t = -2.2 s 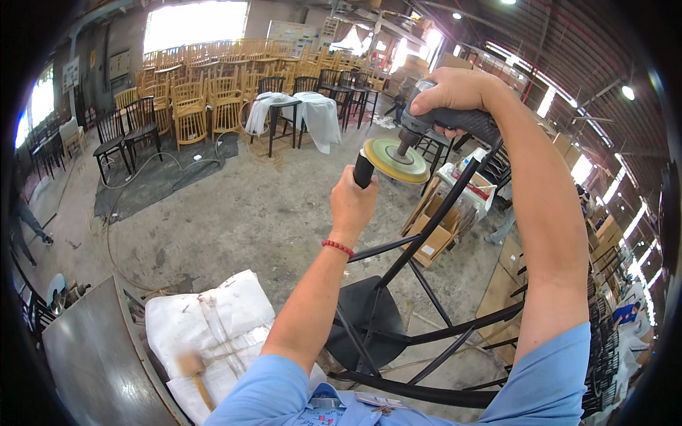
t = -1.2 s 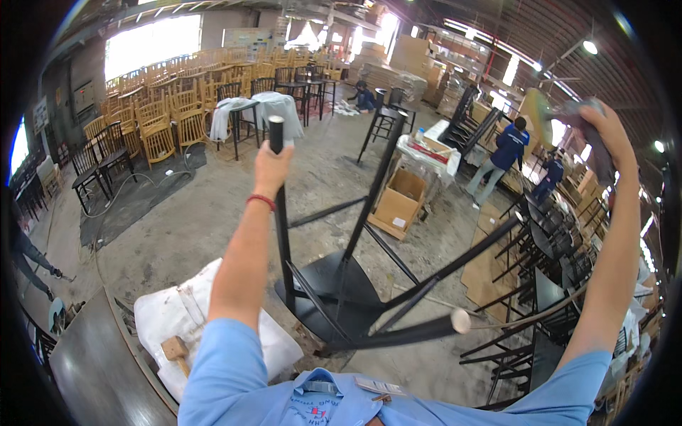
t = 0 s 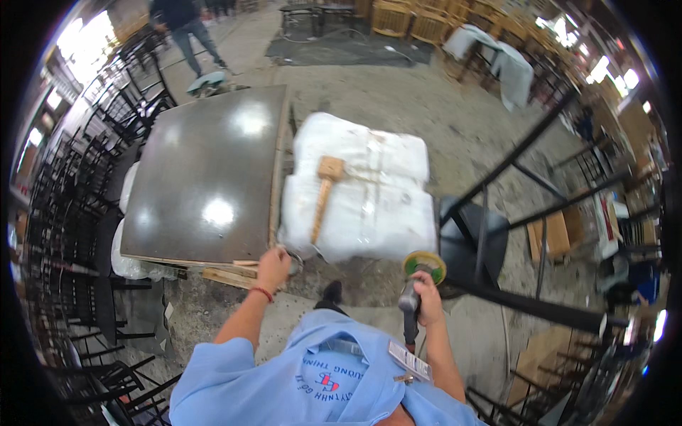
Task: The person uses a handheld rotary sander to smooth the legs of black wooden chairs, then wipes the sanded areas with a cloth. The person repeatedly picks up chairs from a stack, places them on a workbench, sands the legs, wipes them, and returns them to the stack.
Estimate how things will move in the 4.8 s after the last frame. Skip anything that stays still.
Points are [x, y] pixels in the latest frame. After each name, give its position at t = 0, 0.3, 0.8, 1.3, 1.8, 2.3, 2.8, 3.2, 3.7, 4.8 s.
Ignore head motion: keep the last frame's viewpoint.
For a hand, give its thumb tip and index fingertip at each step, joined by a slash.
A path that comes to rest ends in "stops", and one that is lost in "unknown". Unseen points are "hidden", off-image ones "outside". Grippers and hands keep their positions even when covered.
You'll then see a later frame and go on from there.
handheld rotary sander: [416, 285] [392, 192] [373, 171] stops
black wooden chair: [485, 240] [485, 240] [485, 240] [485, 240] [485, 240] [487, 240] [491, 239] [492, 238] [499, 238] [526, 268]
cream wrapped applicator tube: hidden [287, 265] [278, 268] [362, 300] [573, 385] [637, 308] [634, 323] [629, 326] [643, 319] hidden
left hand: [286, 255]/[284, 256] [281, 286]/[268, 287] [294, 278]/[282, 281] [349, 317]/[346, 304] [528, 336]/[544, 296] [583, 332]/[581, 316] [580, 334]/[581, 314] [579, 335]/[579, 315] [575, 334]/[575, 321] [556, 358]/[570, 341]
right hand: [416, 286]/[413, 278] [396, 175]/[406, 179] [370, 241]/[371, 234] [406, 338]/[416, 321] [558, 380]/[564, 373] [618, 313]/[619, 304] [616, 326]/[617, 319] [620, 322]/[618, 322] [632, 318]/[632, 318] [636, 333]/[635, 335]

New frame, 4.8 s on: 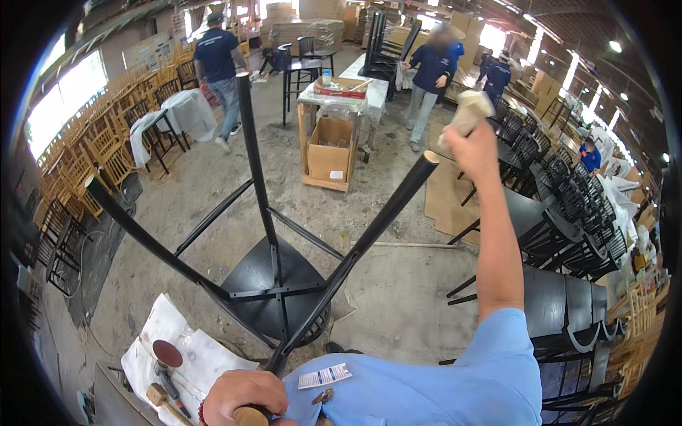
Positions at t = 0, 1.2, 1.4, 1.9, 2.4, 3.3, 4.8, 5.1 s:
cream wrapped applicator tube: [465, 119] [249, 46] [253, 44] [239, 47] [75, 156] [138, 340] outside outside
left hand: outside/[280, 412] [305, 417]/[286, 415] [307, 420]/[286, 418] [313, 417]/[292, 416] [308, 406]/[291, 408] [150, 362]/[179, 341] outside outside
right hand: [448, 130]/[452, 131] [238, 60]/[244, 58] [240, 60]/[248, 54] [228, 57]/[238, 48] [75, 172]/[80, 159] [150, 327]/[136, 326] [362, 324]/[360, 314] [416, 353]/[416, 348]

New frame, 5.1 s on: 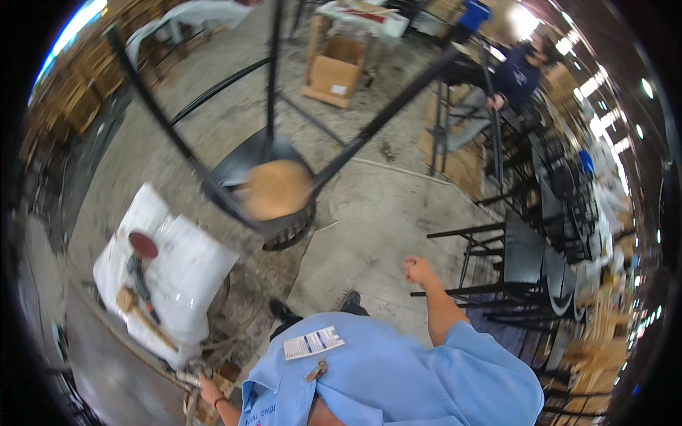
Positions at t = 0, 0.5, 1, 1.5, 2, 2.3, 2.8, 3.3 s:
black wooden chair: [261, 170] [261, 170] [272, 175] [288, 139] [417, 100] [459, 126] [509, 145] [522, 171]
cream wrapped applicator tube: [190, 378] [216, 379] hidden hidden hidden hidden hidden hidden
left hand: [201, 367]/[209, 382] [315, 265]/[299, 256] [360, 143]/[340, 137] [338, 48]/[335, 48] [412, 5]/[413, 12] [407, 66]/[410, 68] [477, 154]/[483, 164] [510, 183]/[509, 194]
right hand: [404, 265]/[404, 261] [426, 312]/[423, 312] [439, 286]/[437, 286] [426, 183]/[421, 192] [511, 128]/[505, 124] [544, 118]/[541, 118] [541, 139]/[539, 131] [544, 185]/[540, 175]

